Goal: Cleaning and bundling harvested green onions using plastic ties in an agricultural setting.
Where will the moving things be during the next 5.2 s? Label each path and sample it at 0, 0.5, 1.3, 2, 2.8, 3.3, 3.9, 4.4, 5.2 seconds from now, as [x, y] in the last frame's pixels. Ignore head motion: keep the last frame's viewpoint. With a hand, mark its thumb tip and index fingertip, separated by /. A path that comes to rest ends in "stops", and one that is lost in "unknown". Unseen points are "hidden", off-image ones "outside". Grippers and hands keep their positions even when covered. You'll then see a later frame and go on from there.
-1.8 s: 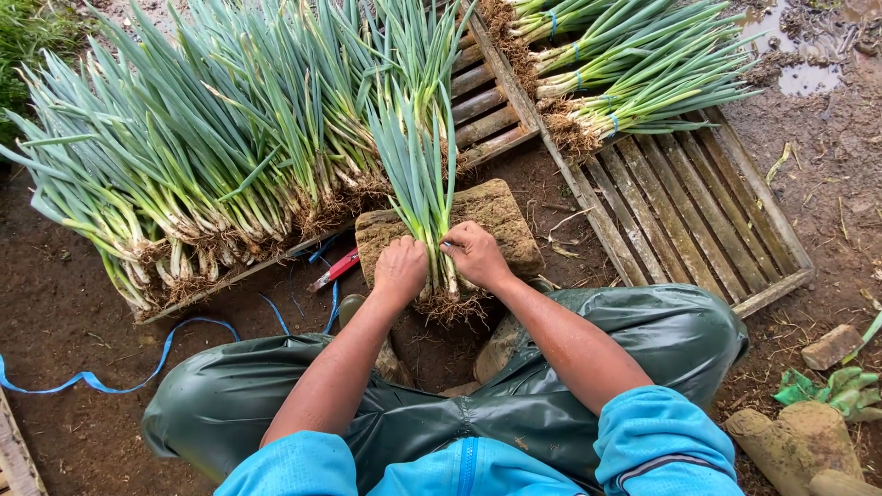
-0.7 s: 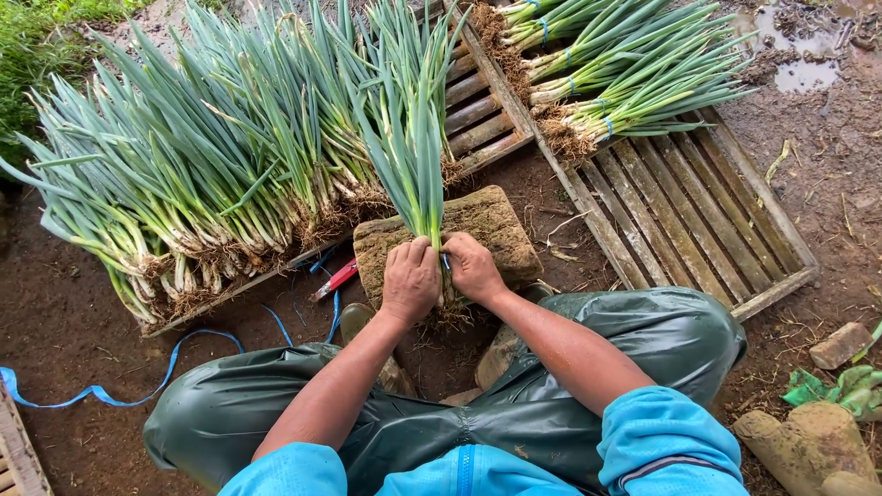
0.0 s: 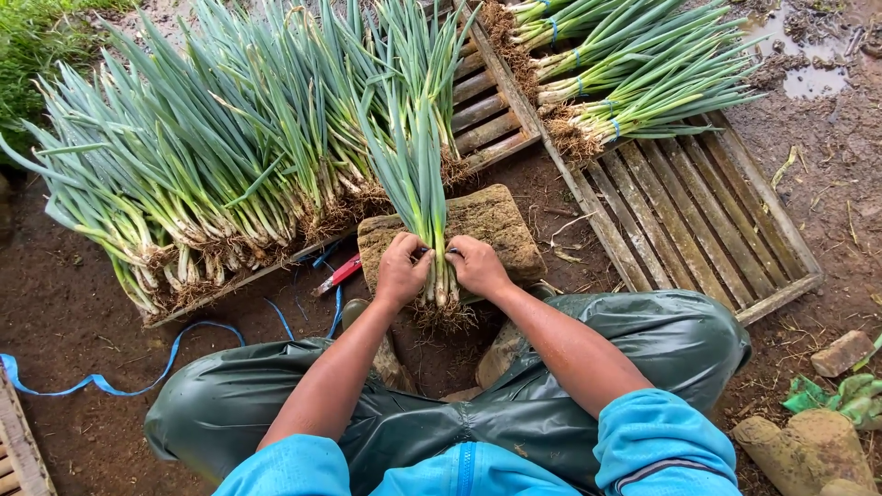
thick bunch of green onions: [423, 207] [426, 204] [422, 205] [421, 207] [424, 210] [424, 210] [438, 208] [444, 208] [445, 206]
left hand: [429, 253]/[426, 251] [445, 259]/[445, 262] [440, 256]/[440, 242] [441, 258]/[443, 250] stops
right hand: [448, 255]/[449, 255] [453, 255]/[452, 257] [444, 245]/[445, 247] [441, 256]/[433, 236] [455, 250]/[443, 246] [452, 252]/[452, 250] [462, 255]/[458, 248] [463, 247]/[459, 244] [454, 247]/[451, 246]

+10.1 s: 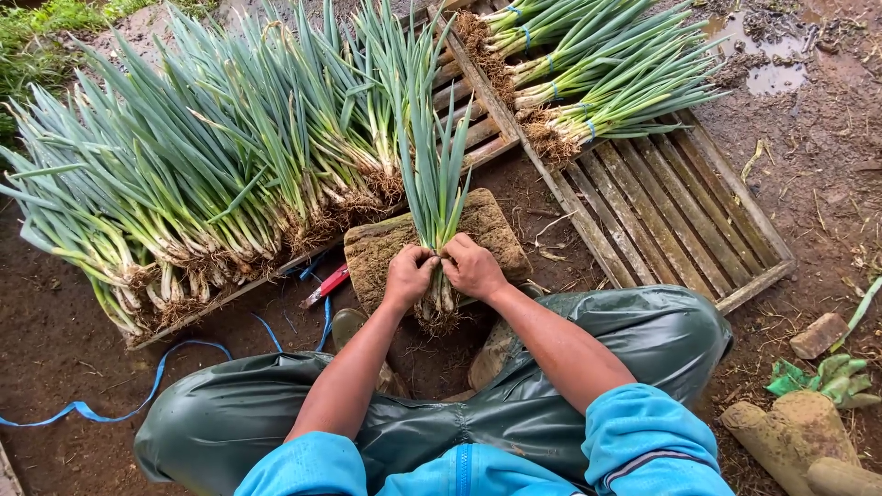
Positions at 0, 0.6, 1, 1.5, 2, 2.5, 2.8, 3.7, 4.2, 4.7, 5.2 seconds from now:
thick bunch of green onions: [434, 212] [433, 211] [432, 213] [430, 209] [430, 211] [433, 211] [433, 211] [434, 211] [438, 210] [520, 151] [668, 132]
short blue plastic tie: hidden hidden hidden hidden [435, 253] [436, 256] [436, 257] [434, 258] [435, 258] [526, 204] [611, 153]
left hand: [436, 262]/[435, 261] [434, 266]/[433, 265] [431, 257]/[430, 257] [429, 264]/[430, 259] [432, 262]/[433, 255] [437, 263]/[435, 258] [431, 264]/[429, 262] [419, 250]/[416, 240] [418, 236]/[413, 241] [453, 200]/[456, 190] [460, 248]/[454, 226]
right hand: [442, 261]/[445, 256] [440, 261]/[440, 263] [440, 258]/[437, 255] [439, 255]/[439, 253] [440, 257]/[440, 255] [443, 254]/[444, 255] [448, 255]/[446, 256] [452, 255]/[451, 242] [432, 267]/[453, 244] [484, 208]/[510, 186] [604, 149]/[634, 163]

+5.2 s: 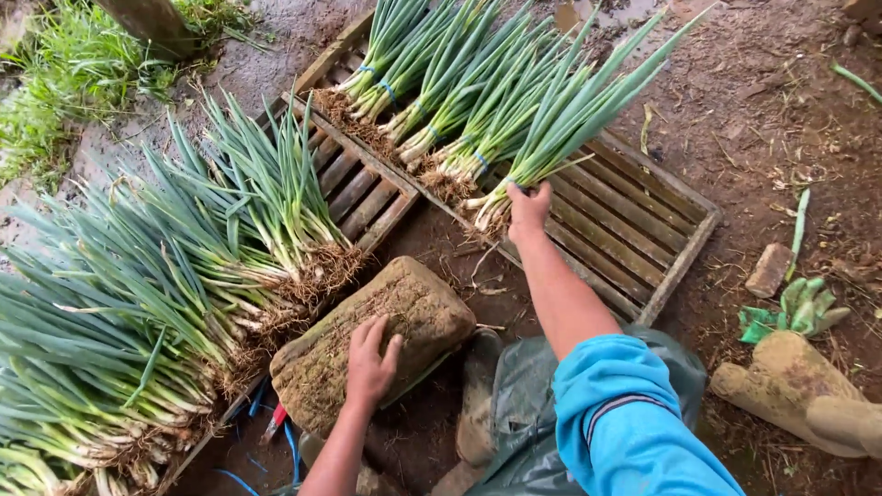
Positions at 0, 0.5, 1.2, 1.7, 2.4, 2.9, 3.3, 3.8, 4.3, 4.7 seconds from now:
short blue plastic tie: [515, 182] [514, 164] stops
small handful of green onions: hidden hidden hidden [301, 217] [276, 205] [229, 298] [213, 403] [198, 397] [263, 370] [327, 360]
left hand: [400, 340]/[387, 318] [407, 332]/[395, 306] [392, 346]/[388, 337] [217, 412]/[209, 377] [239, 398]/[227, 362] [267, 377]/[255, 347] [294, 369]/[296, 354] [305, 361]/[302, 361] [336, 371]/[311, 358] [374, 392]/[357, 375]
right hand: [507, 182]/[543, 181] [497, 196]/[525, 169] [479, 170]/[481, 183] [350, 261]/[345, 245] [299, 231]/[308, 212] [302, 342]/[291, 303] [333, 394]/[314, 371] [340, 397]/[334, 393] [347, 382]/[334, 340] [346, 339]/[355, 298]

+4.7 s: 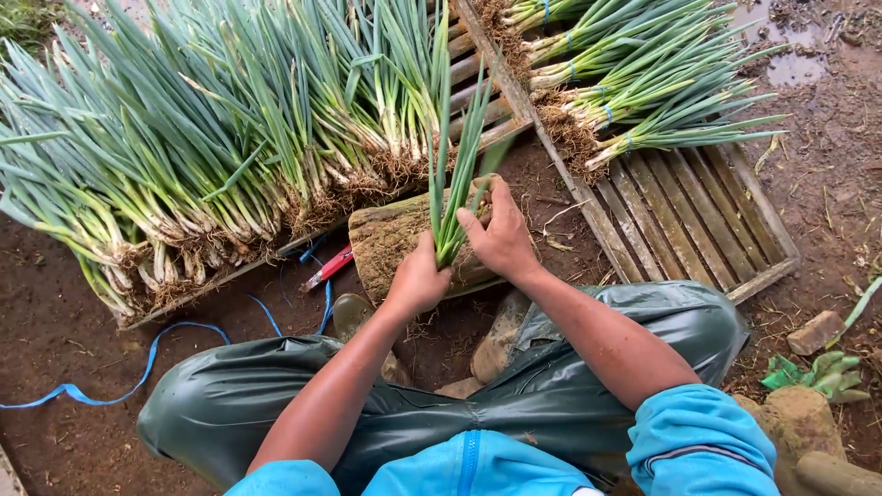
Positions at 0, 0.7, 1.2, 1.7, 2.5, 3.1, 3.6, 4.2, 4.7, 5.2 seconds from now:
small handful of green onions: [449, 214] [456, 221] [446, 219] [422, 221] [423, 220] [347, 194] [306, 196] [291, 198] stops
left hand: [455, 270]/[442, 251] [459, 251]/[467, 250] [450, 236]/[454, 248] [426, 224]/[425, 222] [434, 231]/[433, 230] [373, 195]/[372, 200] [323, 187]/[330, 194] [305, 186]/[316, 195] [299, 184]/[314, 185] [309, 188]/[320, 189]
right hand: [459, 209]/[477, 179] [459, 205]/[467, 168] [456, 207]/[467, 162] [442, 233]/[445, 213] [519, 158]/[522, 154] [426, 277]/[421, 248] [420, 300]/[415, 277] [427, 284]/[436, 284] [423, 296]/[415, 241] [439, 281]/[430, 289]

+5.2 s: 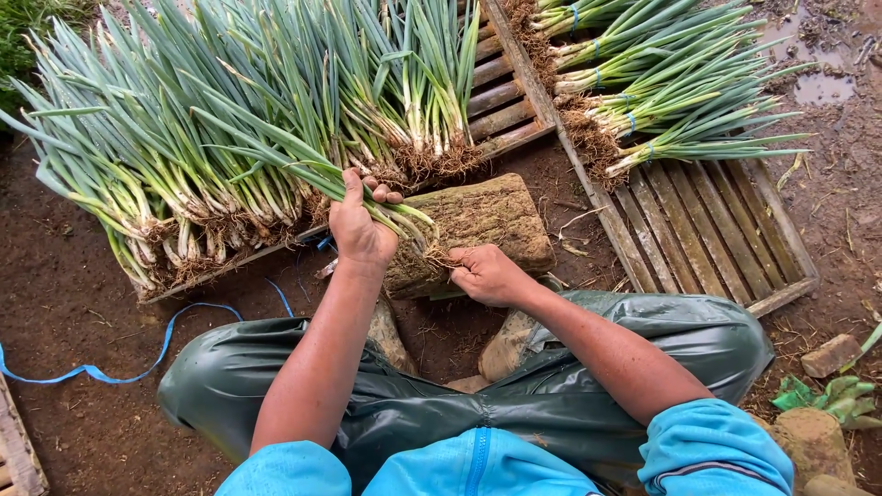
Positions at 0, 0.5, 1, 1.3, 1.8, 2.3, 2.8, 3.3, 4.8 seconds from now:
small handful of green onions: [328, 179] [324, 180] [327, 180] [242, 174] [304, 167] [313, 169] [311, 172] [303, 173] [316, 177]
left hand: [340, 170]/[351, 172] [336, 178]/[350, 179] [339, 183]/[354, 183] [253, 161]/[273, 156] [315, 163]/[330, 161] [331, 167]/[340, 166] [335, 171]/[339, 170] [323, 170]/[334, 168] [330, 171]/[344, 168]
right hand: [461, 273]/[451, 281] [466, 276]/[477, 289] [465, 286]/[478, 297] [460, 319]/[469, 319] [447, 265]/[450, 200] [465, 259]/[443, 229] [453, 250]/[456, 253] [464, 245]/[464, 255] [457, 269]/[453, 266]

